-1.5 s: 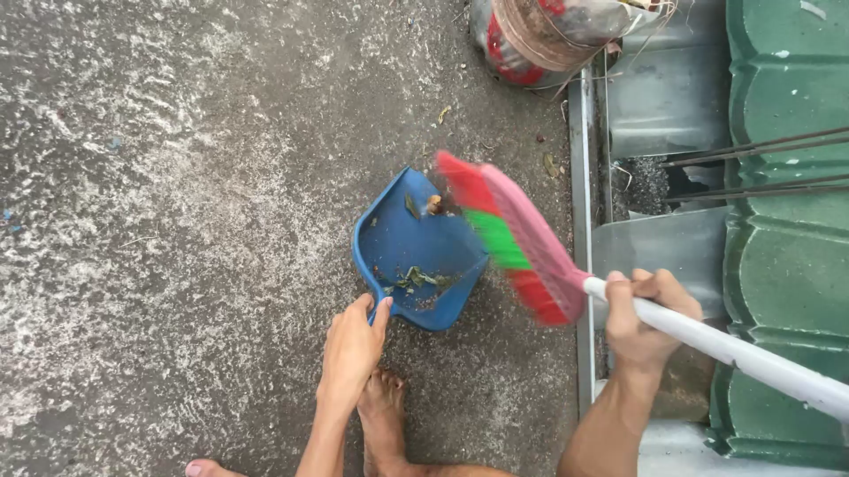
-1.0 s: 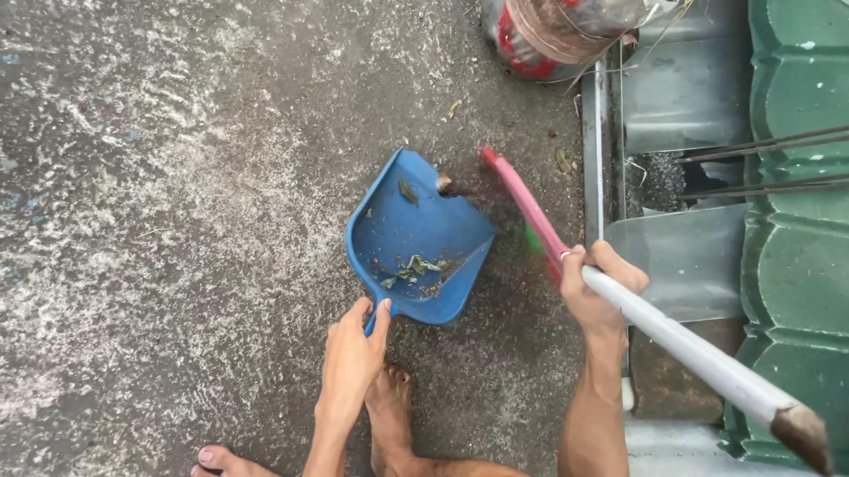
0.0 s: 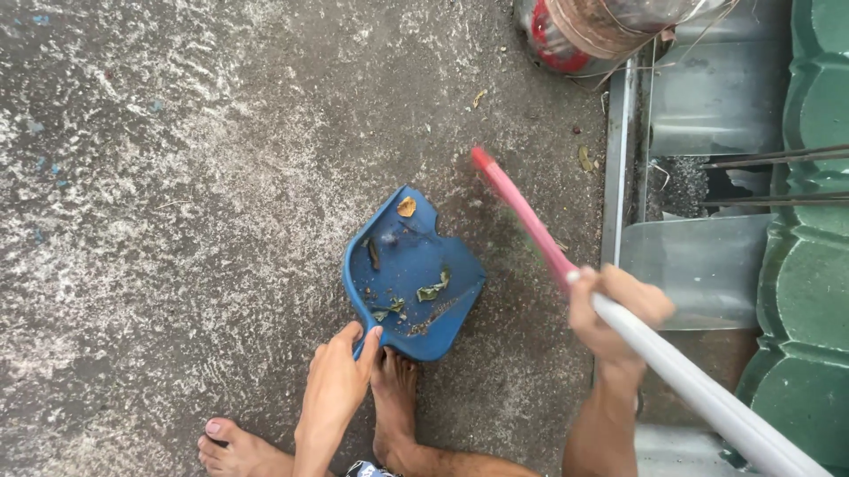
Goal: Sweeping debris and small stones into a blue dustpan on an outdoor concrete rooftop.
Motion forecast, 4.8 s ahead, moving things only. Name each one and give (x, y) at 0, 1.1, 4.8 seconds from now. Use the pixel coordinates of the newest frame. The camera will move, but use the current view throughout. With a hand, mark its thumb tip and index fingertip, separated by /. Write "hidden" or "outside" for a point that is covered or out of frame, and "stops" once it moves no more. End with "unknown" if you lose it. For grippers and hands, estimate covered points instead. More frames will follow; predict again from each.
blue plastic dustpan: (411, 276) (464, 229) outside
red and green broom with white handle: (535, 232) (594, 168) outside
left hand: (376, 329)/(364, 345) (433, 268)/(424, 284) outside
right hand: (585, 265)/(597, 299) (642, 182)/(646, 211) outside

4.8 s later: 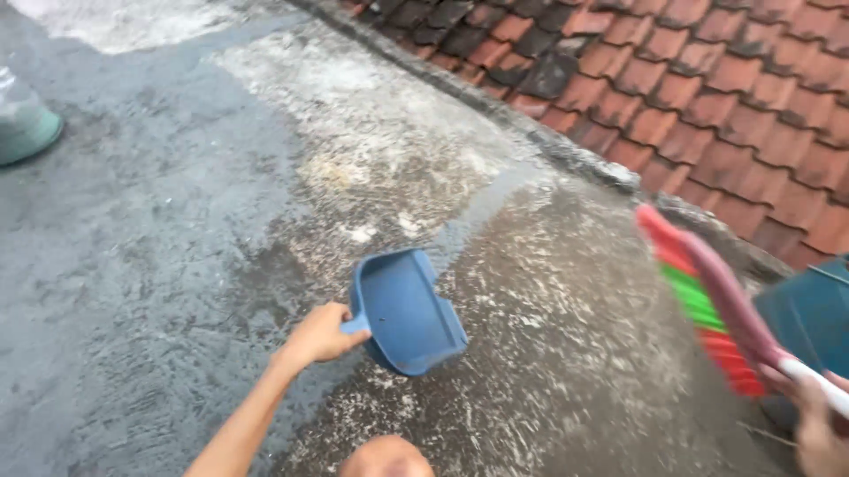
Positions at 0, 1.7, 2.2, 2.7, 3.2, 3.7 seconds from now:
blue plastic dustpan: (405, 311) hidden (390, 310) (370, 320) (362, 317) (392, 374)
red and green broom with white handle: (727, 305) (594, 175) (464, 221) (642, 165) (624, 113) (443, 163)
right hand: (773, 352)/(778, 350) (596, 152)/(618, 136) (480, 202)/(480, 201) (733, 209)/(718, 200) (697, 139)/(690, 134) (492, 148)/(484, 147)

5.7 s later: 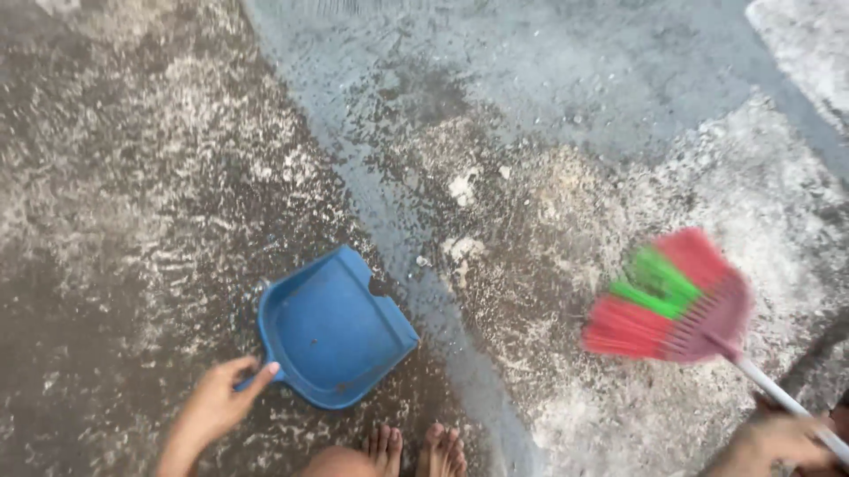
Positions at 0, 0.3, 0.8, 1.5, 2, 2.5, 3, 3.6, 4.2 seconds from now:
blue plastic dustpan: (336, 329) (384, 299) (428, 249) (414, 316) (473, 269) (443, 292) (413, 303) (440, 265) (456, 286)
red and green broom with white handle: (692, 314) (617, 190) (611, 179) (724, 294) (642, 445) (729, 328) (607, 241) (525, 239) (604, 164)
left hand: (269, 365)/(258, 372) (339, 331)/(322, 341) (401, 255)/(373, 273) (394, 372)/(381, 385) (453, 336)/(435, 341) (429, 343)/(409, 353) (390, 341)/(370, 351) (403, 287)/(383, 292) (426, 317)/(411, 328)
right hand: outside (692, 228)/(714, 240) (643, 163)/(658, 164) (763, 302)/(795, 305) (638, 436)/(652, 433) (727, 339)/(748, 335) (605, 260)/(601, 253) (543, 252)/(531, 238) (626, 169)/(613, 157)

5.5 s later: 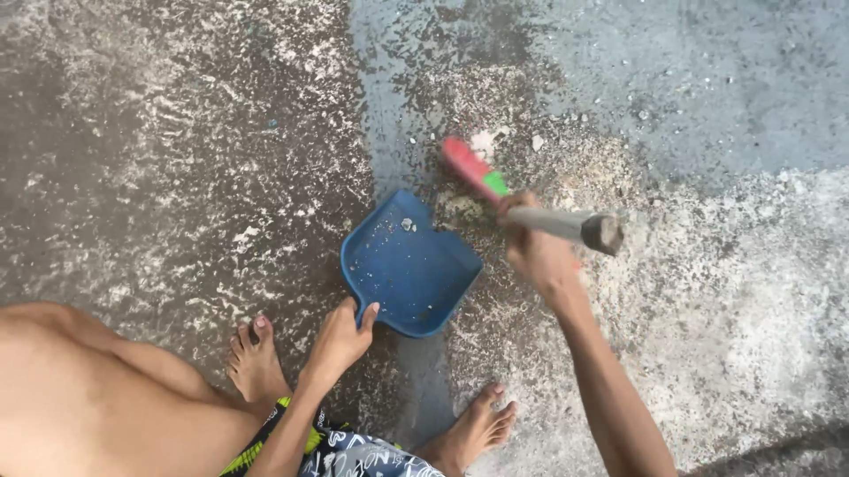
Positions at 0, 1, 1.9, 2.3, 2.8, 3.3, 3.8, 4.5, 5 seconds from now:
blue plastic dustpan: (409, 266) (388, 221) (304, 206) (269, 259) (298, 245) (303, 277) (318, 267) (425, 199) (439, 191)
red and green broom with white handle: (497, 192) (466, 146) (454, 136) (392, 191) (414, 169) (411, 225) (374, 246) (565, 176) (557, 153)
left hand: (376, 305)/(360, 315) (357, 252)/(347, 266) (251, 241)/(239, 242) (223, 283)/(202, 307) (253, 272)/(238, 291) (257, 309)/(239, 324) (275, 292)/(264, 306) (390, 219)/(372, 233) (404, 212)/(384, 231)
right hand: (525, 223)/(513, 210) (481, 154)/(476, 144) (489, 143)/(488, 136) (390, 206)/(385, 194) (441, 169)/(439, 160) (458, 219)/(455, 214) (401, 253)/(397, 245) (588, 166)/(593, 160) (585, 148)/(589, 143)

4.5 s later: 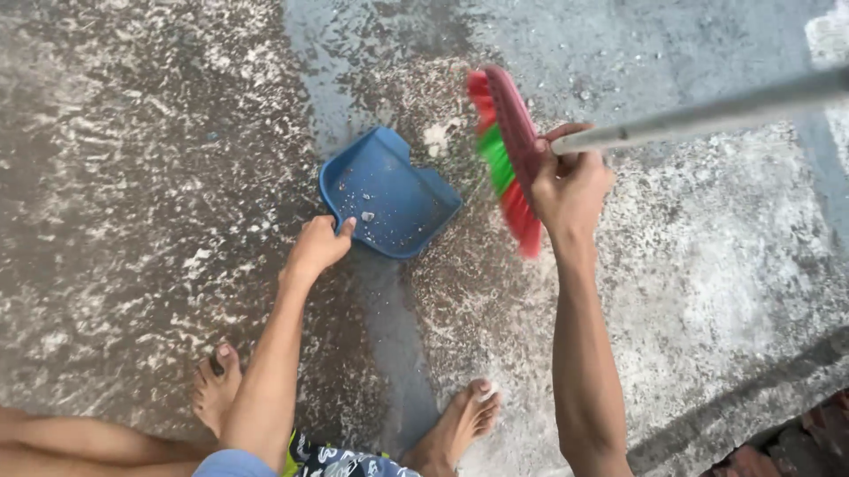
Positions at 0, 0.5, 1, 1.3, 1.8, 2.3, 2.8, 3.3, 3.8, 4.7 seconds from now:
blue plastic dustpan: (386, 195) (399, 186) (412, 188) (404, 192) (412, 191) (497, 205) (502, 206) (499, 208) (484, 243) (483, 242)
red and green broom with white handle: (520, 155) (510, 134) (478, 131) (457, 178) (473, 183) (643, 182) (617, 185) (595, 211) (625, 213) (579, 204)
left hand: (352, 220)/(336, 236) (366, 210)/(348, 233) (380, 200)/(356, 222) (380, 203)/(357, 224) (384, 200)/(363, 223) (461, 224)/(445, 242) (471, 228)/(454, 241) (467, 230)/(452, 247) (450, 264)/(432, 276) (449, 262)/(431, 275)
right hand: (541, 143)/(545, 136) (536, 126)/(539, 121) (499, 118)/(498, 111) (476, 177)/(461, 161) (493, 191)/(487, 183) (661, 190)/(660, 175) (634, 192)/(631, 183) (623, 224)/(620, 211) (646, 224)/(648, 219) (606, 220)/(602, 212)

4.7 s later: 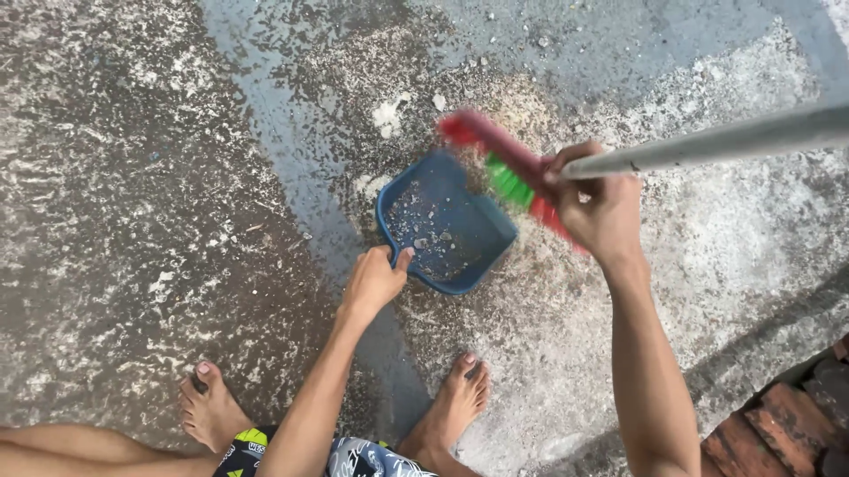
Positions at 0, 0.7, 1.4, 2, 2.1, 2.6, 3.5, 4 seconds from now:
blue plastic dustpan: (443, 224) (422, 178) (406, 187) (418, 178) (420, 175) (421, 174) (411, 178) (403, 206)
red and green broom with white handle: (523, 170) (496, 124) (474, 165) (503, 153) (523, 111) (513, 115) (483, 171) (497, 145)
left hand: (409, 250)/(396, 266) (388, 203)/(378, 224) (388, 198)/(373, 217) (389, 199)/(374, 217) (387, 198)/(374, 215) (387, 199)/(377, 224) (386, 192)/(372, 207) (366, 226)/(351, 242)
right hand: (554, 183)/(547, 175) (521, 115)/(520, 107) (508, 155)/(491, 147) (528, 125)/(521, 118) (551, 91)/(552, 81) (540, 94)/(535, 86) (518, 145)/(513, 143) (517, 142)/(512, 132)

